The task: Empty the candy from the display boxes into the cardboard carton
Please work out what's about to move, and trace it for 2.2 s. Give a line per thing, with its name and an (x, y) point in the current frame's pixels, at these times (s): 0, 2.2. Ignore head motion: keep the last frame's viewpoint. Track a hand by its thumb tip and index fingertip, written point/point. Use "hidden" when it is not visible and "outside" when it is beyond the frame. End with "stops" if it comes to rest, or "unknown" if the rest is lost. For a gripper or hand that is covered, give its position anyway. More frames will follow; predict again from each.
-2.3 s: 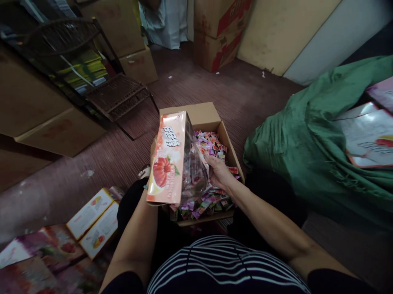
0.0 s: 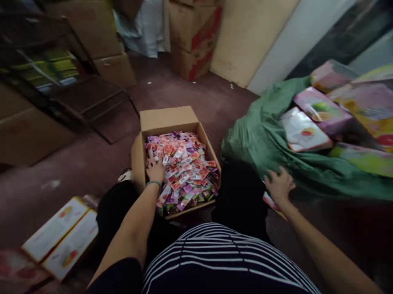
pink and yellow grapefruit candy display box: (72, 245) (162, 181)
left hand: (164, 167)/(160, 155) (172, 176)/(162, 158)
right hand: (267, 175)/(266, 172) (167, 199)/(160, 196)

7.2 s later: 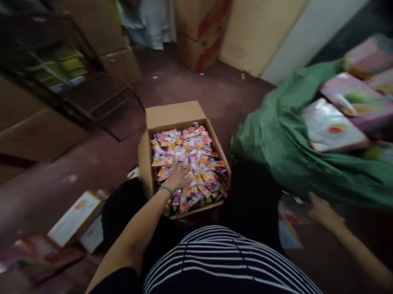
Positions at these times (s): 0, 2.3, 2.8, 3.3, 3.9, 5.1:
pink and yellow grapefruit candy display box: (75, 219) (75, 219) (75, 219) (78, 218) (82, 217) (186, 160)
pink and yellow candy stick packet: hidden hidden hidden (138, 139) (178, 172) hidden
right hand: (304, 193)/(306, 190) (181, 156)/(180, 153) (183, 157)/(182, 153) (180, 155)/(183, 154) (183, 157)/(184, 154) (194, 146)/(188, 150)

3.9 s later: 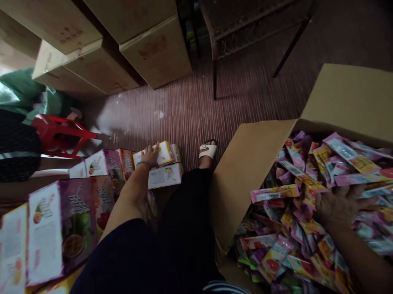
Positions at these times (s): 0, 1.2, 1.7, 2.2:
left hand: (166, 162)/(157, 142) outside unknown

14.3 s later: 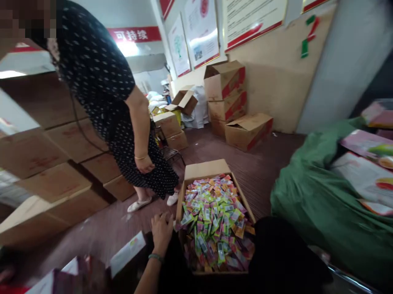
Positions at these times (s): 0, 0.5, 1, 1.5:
left hand: (171, 214)/(169, 213) (174, 217)/(174, 215) (146, 231)/(141, 230) (137, 251)/(135, 239)

